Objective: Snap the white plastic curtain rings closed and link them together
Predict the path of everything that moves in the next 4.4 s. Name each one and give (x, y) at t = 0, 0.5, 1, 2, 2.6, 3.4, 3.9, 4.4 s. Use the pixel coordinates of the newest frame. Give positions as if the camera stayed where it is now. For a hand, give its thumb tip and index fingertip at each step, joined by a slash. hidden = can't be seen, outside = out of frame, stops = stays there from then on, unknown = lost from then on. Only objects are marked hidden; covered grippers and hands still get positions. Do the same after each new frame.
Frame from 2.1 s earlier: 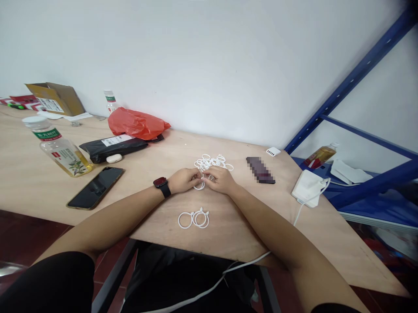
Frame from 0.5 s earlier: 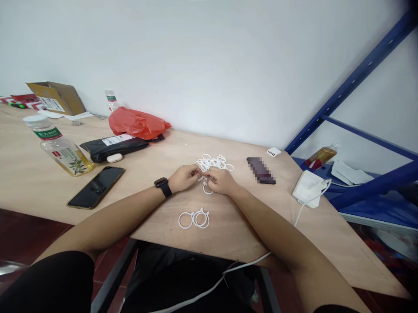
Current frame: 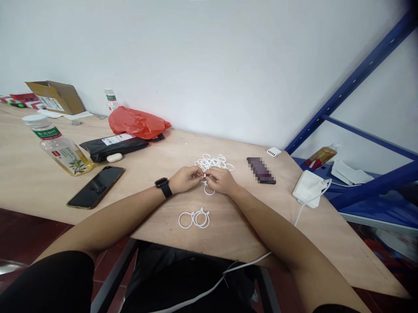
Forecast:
white plastic curtain ring: (210, 189) (211, 190) (211, 191) (201, 182) (202, 181) (204, 174) hidden hidden
white plastic curtain ring: (185, 220) (185, 220) (185, 220) (185, 220) (185, 220) (185, 220) (185, 221) (185, 195)
white plastic curtain ring: (203, 221) (203, 221) (203, 221) (203, 221) (203, 221) (203, 221) (203, 221) (201, 186)
left hand: (204, 178)/(204, 177) (205, 180)/(206, 179) (208, 180)/(206, 172) (202, 178)/(203, 176) (202, 176)/(208, 175) (199, 174)/(206, 170) (207, 237)/(220, 212) (209, 191)/(207, 187)
right hand: (208, 177)/(203, 176) (210, 178)/(207, 179) (213, 171)/(210, 170) (204, 179)/(205, 178) (206, 177)/(206, 180) (205, 176)/(207, 179) (215, 165)/(215, 160) (214, 166)/(213, 163)

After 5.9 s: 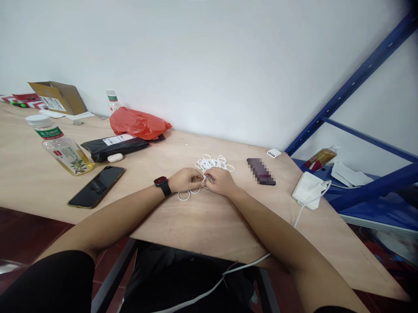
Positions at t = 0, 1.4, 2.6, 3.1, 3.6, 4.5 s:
white plastic curtain ring: (195, 189) (195, 189) (197, 181) (195, 184) (193, 183) (200, 176)
left hand: (204, 185)/(203, 182) (204, 181)/(204, 179) (198, 177)/(198, 177) (191, 181)/(197, 180) (194, 179)/(195, 179) (194, 174)/(202, 173)
right hand: (207, 179)/(204, 177) (210, 177)/(205, 178) (203, 178)/(201, 175) (205, 178)/(200, 177) (200, 184)/(198, 179) (205, 177)/(205, 178)

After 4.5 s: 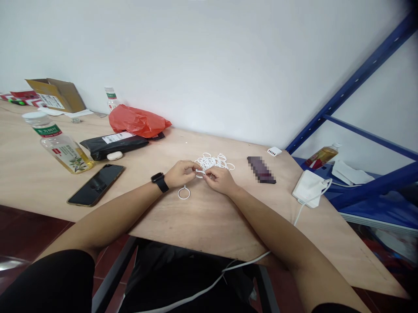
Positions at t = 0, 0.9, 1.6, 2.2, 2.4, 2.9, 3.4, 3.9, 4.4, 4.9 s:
pile of white plastic curtain rings: (214, 162) (214, 162) (214, 162) (214, 162) (214, 162) (214, 162) (209, 167) (203, 172) (204, 168) (205, 168)
white plastic curtain ring: (184, 193) (184, 193) (200, 179) (200, 178) (201, 178) (201, 177) hidden hidden hidden hidden
left hand: (194, 173)/(202, 171) (191, 183)/(195, 171) (200, 176)/(200, 173) (198, 177)/(202, 176) (199, 178)/(201, 178) (197, 176)/(203, 175) (201, 181)/(199, 161) (203, 186)/(200, 160) (201, 178)/(196, 158) (200, 178)/(197, 160)
right hand: (205, 175)/(205, 177) (212, 166)/(211, 169) (203, 177)/(201, 176) (204, 178)/(204, 181) (203, 179)/(203, 181) (203, 177)/(203, 179) (218, 163)/(216, 159) (201, 180)/(199, 162) (207, 171)/(207, 161) (211, 166)/(209, 164)

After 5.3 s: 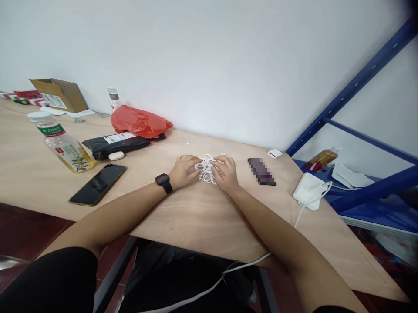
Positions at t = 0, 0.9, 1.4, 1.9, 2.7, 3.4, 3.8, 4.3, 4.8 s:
white plastic curtain ring: hidden hidden hidden hidden (205, 168) (204, 172) (204, 173) (194, 176) (188, 189)
left hand: (202, 171)/(203, 162) (201, 171)/(203, 166) (201, 170)/(199, 172) (200, 172)/(198, 174) (202, 169)/(203, 166) (204, 173)/(203, 172) (204, 173)/(202, 173) (194, 164)/(195, 160) (196, 172)/(198, 167)
right hand: (213, 167)/(209, 163) (213, 164)/(211, 163) (214, 162)/(212, 162) (210, 166)/(210, 165) (206, 169)/(206, 166) (205, 172)/(203, 172) (205, 172)/(204, 173) (199, 183)/(195, 184) (199, 184)/(194, 186)

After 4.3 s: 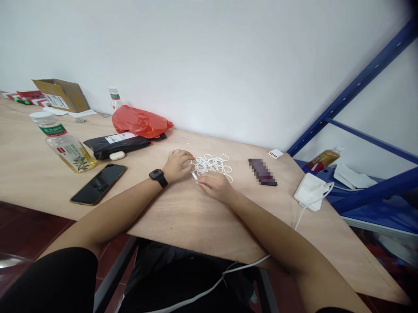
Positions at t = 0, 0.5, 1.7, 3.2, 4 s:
white plastic curtain ring: (195, 176) (187, 189) stops
left hand: (194, 164)/(195, 161) (196, 172)/(198, 167) (204, 173)/(205, 173) (201, 188)/(193, 187) (203, 175)/(203, 174)
right hand: (199, 183)/(195, 184) (200, 184)/(194, 186) (207, 173)/(203, 174) (205, 178)/(202, 176) (205, 174)/(202, 174)

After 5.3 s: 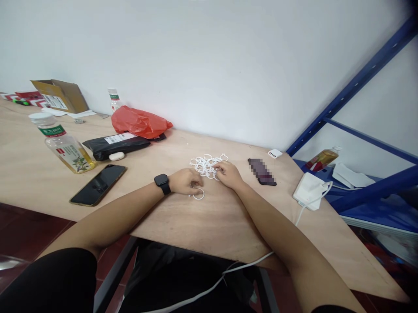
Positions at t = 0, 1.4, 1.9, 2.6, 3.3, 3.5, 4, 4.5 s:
white plastic curtain ring: hidden (206, 170) (204, 171) (203, 174) (204, 175) (203, 175) (203, 173) (197, 186)
left hand: (202, 192)/(200, 188) (204, 180)/(208, 174) (204, 176)/(203, 172) (204, 175)/(201, 172) (203, 175)/(203, 174) (202, 175)/(203, 174) (201, 173)/(202, 173) (196, 186)/(198, 187)
right hand: (219, 170)/(212, 168) (208, 171)/(209, 168) (205, 172)/(202, 167) (206, 173)/(202, 173) (206, 174)/(203, 174) (206, 174)/(203, 175) (207, 172)/(203, 172) (216, 168)/(210, 166)

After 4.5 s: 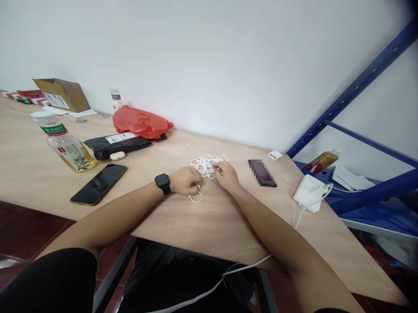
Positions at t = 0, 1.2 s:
left hand: (196, 187)/(198, 188) (204, 176)/(205, 158)
right hand: (217, 169)/(211, 166) (208, 170)/(206, 168)

